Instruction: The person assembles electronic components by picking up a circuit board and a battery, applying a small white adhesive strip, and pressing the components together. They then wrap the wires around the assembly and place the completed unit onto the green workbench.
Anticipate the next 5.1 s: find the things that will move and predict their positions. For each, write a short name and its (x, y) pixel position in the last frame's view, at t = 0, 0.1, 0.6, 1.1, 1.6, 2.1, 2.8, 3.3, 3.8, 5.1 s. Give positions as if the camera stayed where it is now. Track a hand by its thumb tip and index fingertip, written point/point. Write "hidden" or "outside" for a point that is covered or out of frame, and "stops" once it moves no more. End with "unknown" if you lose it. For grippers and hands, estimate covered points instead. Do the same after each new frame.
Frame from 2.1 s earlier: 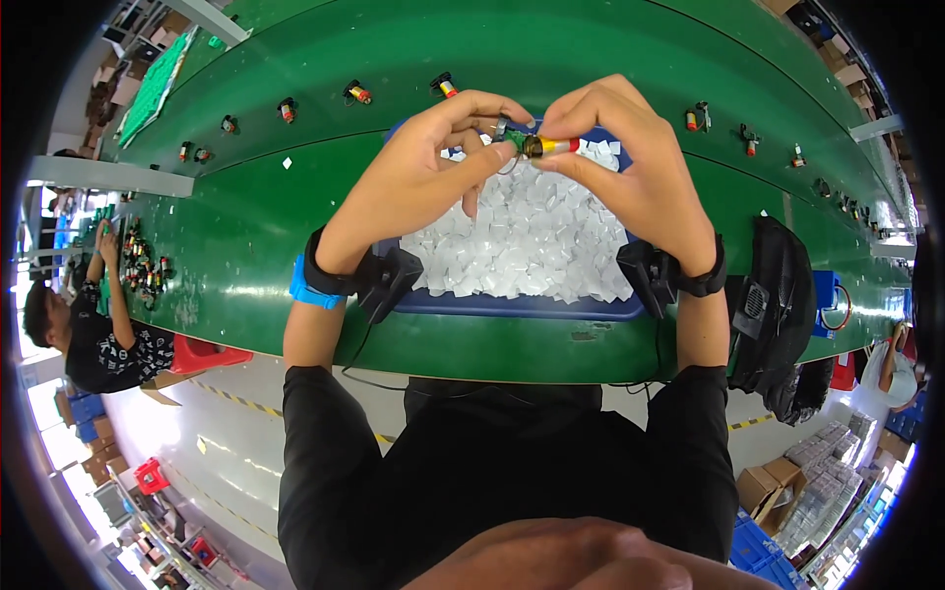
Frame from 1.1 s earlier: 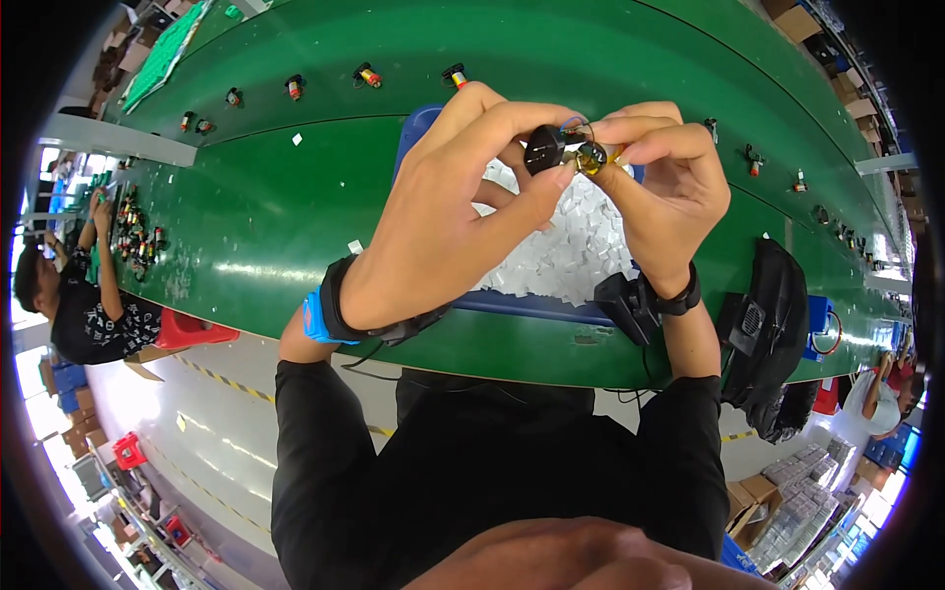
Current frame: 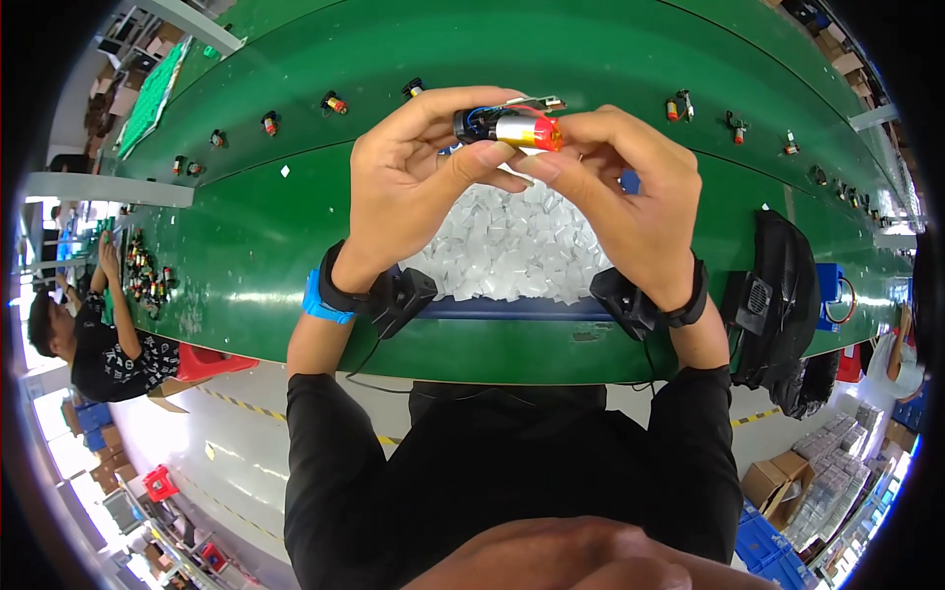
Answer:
battery and circuit board assembly: (509, 125) (515, 125) (510, 139) (316, 154) (216, 282) (235, 278) (480, 67) (414, 56) stops
battery and circuit board assembly: (678, 106) (678, 106) (678, 106) (678, 106) (678, 106) (678, 106) (678, 106) (639, 104) (497, 63) (484, 103)
left hand: (500, 146)/(510, 92) (502, 146)/(509, 90) (510, 167)/(511, 112) (510, 145)/(520, 140) (527, 193)/(524, 191) (535, 191)/(525, 188) (504, 66)/(483, 55) (653, 104)/(643, 98) (583, 83)/(572, 56) (534, 127)/(514, 116)
right hand: (538, 160)/(547, 133) (533, 158)/(537, 128) (540, 146)/(525, 129) (536, 157)/(537, 126) (540, 191)/(514, 156) (542, 186)/(513, 156) (516, 236)/(509, 212) (535, 209)/(526, 185) (603, 85)/(603, 58) (564, 134)/(559, 124)

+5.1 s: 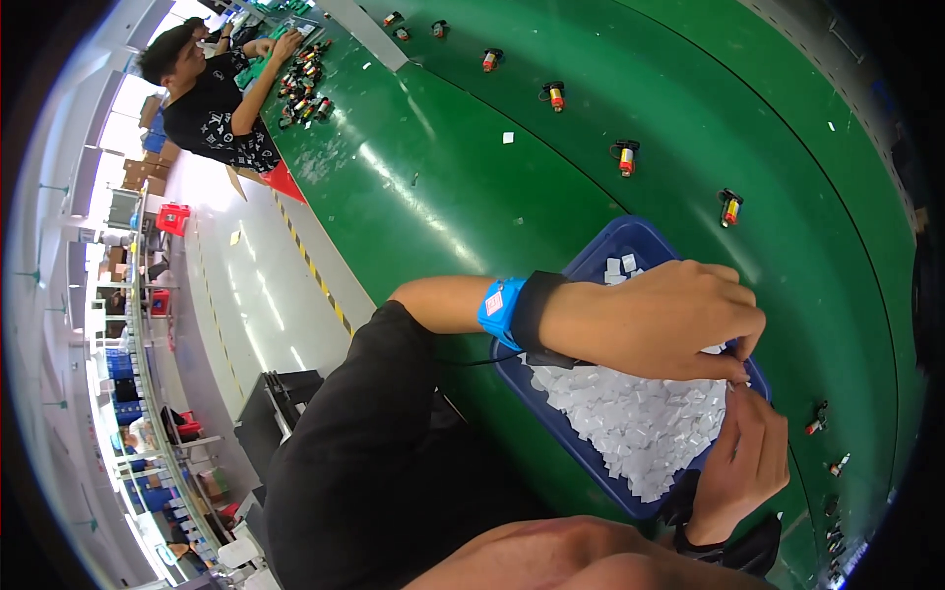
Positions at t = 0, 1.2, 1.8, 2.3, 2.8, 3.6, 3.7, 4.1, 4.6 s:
battery and circuit board assembly: (729, 351) (752, 348) (764, 379) (739, 395) (744, 405) (766, 381) (779, 380) (779, 390) (780, 394)
left hand: (730, 380)/(729, 355) (755, 376)/(731, 367) (739, 375)/(735, 356) (726, 386)/(728, 364) (742, 388)/(749, 375) (724, 373)/(751, 344) (728, 362)/(760, 330) (724, 364)/(760, 334) (739, 374)/(763, 351)
right hand: (737, 394)/(743, 390) (746, 401)/(753, 399) (769, 389)/(776, 376) (742, 405)/(762, 388) (742, 411)/(760, 411) (737, 382)/(768, 388) (733, 386)/(765, 386) (736, 382)/(750, 370) (735, 388)/(743, 375)

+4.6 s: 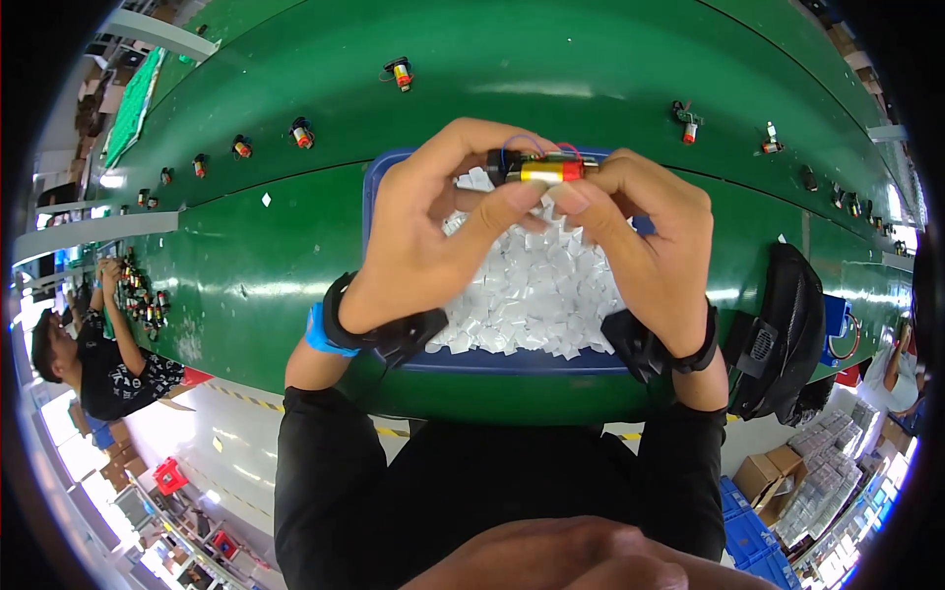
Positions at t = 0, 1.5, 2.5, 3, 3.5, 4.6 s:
battery and circuit board assembly: (536, 168) hidden (392, 108) stops
battery and circuit board assembly: (687, 122) (589, 141) (540, 170) (520, 160) (559, 182) (533, 198)
left hand: (536, 188)/(541, 143) (560, 151)/(547, 124) (547, 232)/(547, 170) (513, 189)/(520, 165) (538, 213)/(534, 192) (527, 215)/(551, 170)
right hand: (557, 202)/(559, 182) (602, 162)/(622, 144) (574, 198)/(586, 171) (599, 195)/(592, 162) (577, 203)/(575, 168) (583, 225)/(578, 205)

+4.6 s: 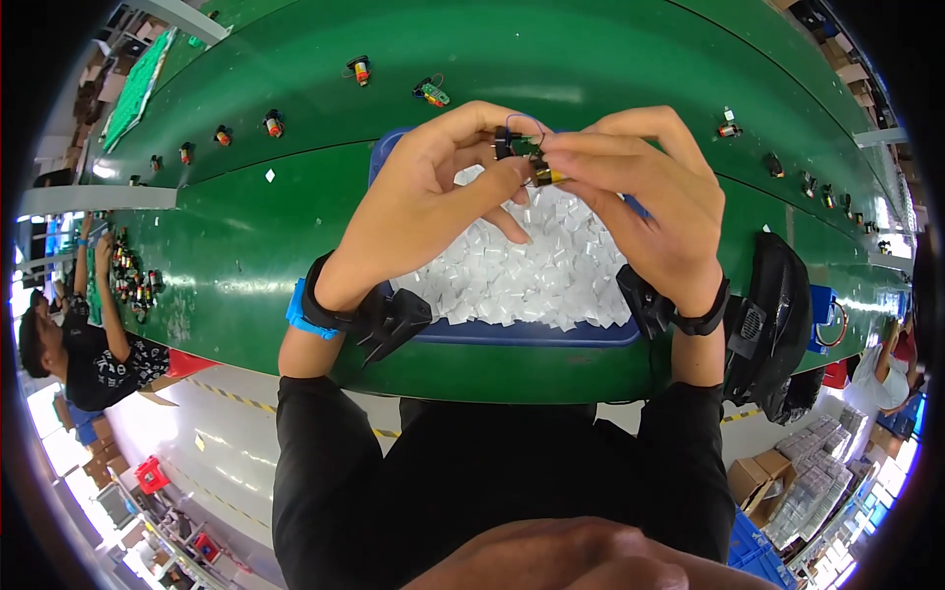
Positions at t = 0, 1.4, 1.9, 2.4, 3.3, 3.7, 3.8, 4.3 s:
battery and circuit board assembly: (529, 156) (541, 156) (482, 69) (460, 72) stops
battery and circuit board assembly: (728, 125) (728, 125) (728, 125) (728, 125) (527, 142) (536, 122) (539, 123) (531, 116)
left hand: (524, 165)/(544, 130) (541, 181)/(558, 123) (493, 64)/(495, 69) (661, 91)/(651, 67) (515, 131)/(544, 105) (553, 178)/(546, 130) (554, 180)/(547, 125) (536, 159)/(539, 127)
right hand: (573, 179)/(569, 151) (572, 172)/(571, 154) (529, 209)/(550, 160) (555, 260)/(584, 236) (557, 154)/(565, 131) (573, 138)/(576, 130) (575, 143)/(577, 138) (573, 160)/(584, 136)

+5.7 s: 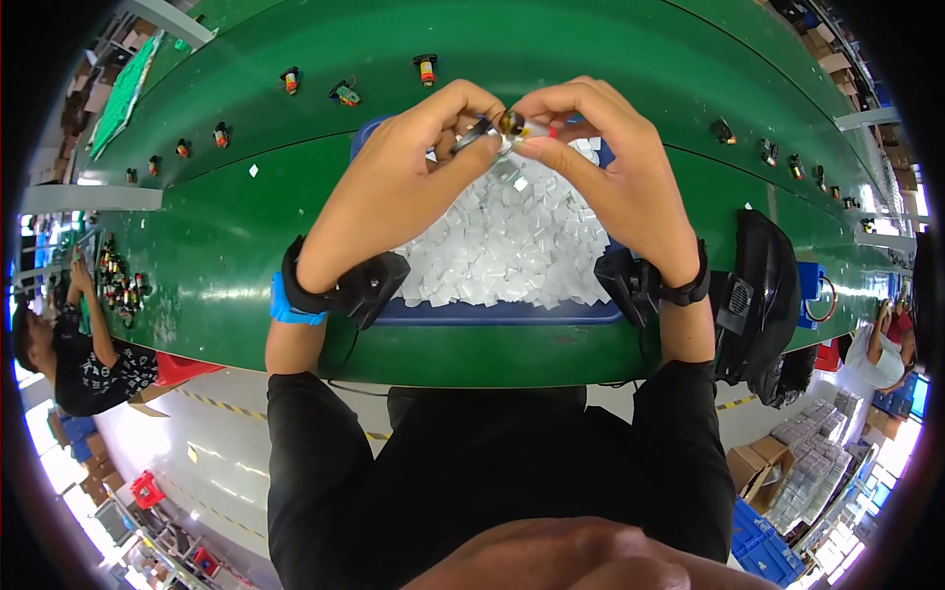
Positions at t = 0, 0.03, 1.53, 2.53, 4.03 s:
battery and circuit board assembly: (511, 130) (513, 127) (514, 131) (517, 115) (507, 90)
left hand: (495, 157)/(495, 121) (492, 162)/(497, 124) (500, 161)/(518, 121) (509, 142)/(507, 89) (485, 87)/(504, 106)
right hand: (531, 145)/(523, 107) (533, 143)/(526, 104) (557, 151)/(544, 133) (529, 147)/(540, 118) (528, 137)/(540, 122)

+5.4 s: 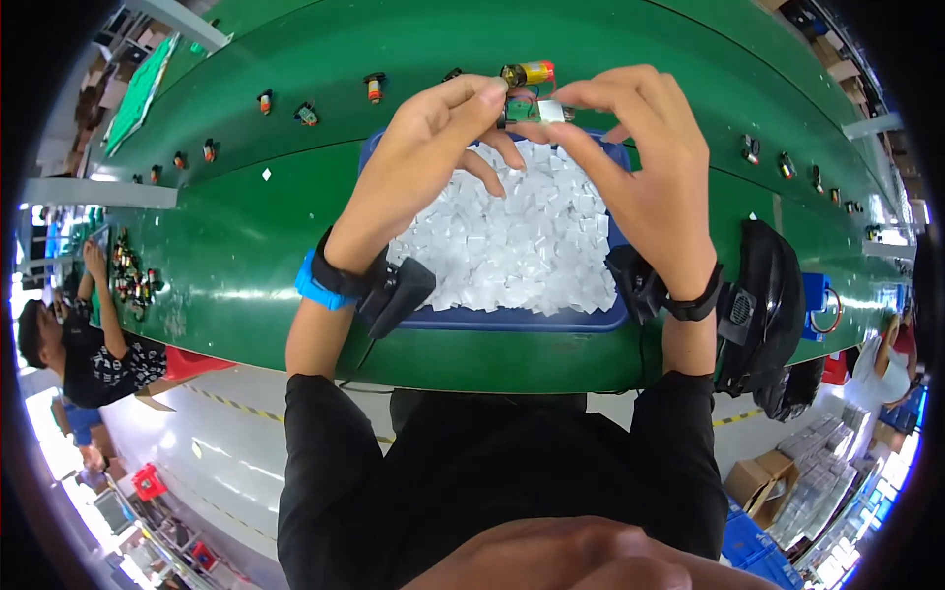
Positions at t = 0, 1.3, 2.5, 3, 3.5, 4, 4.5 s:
battery and circuit board assembly: (529, 97) (498, 118) (508, 143) (507, 151) (500, 119) (517, 127) (514, 145)
left hand: (505, 88)/(531, 102) (499, 125)/(488, 109) (504, 161)/(514, 144) (522, 182)/(512, 151) (502, 143)/(498, 92) (502, 158)/(501, 99) (511, 172)/(509, 119)
right hand: (566, 125)/(572, 96) (574, 114)/(580, 93) (545, 149)/(547, 133) (548, 152)/(546, 141) (530, 161)/(544, 127) (541, 142)/(527, 138) (529, 155)/(512, 149)

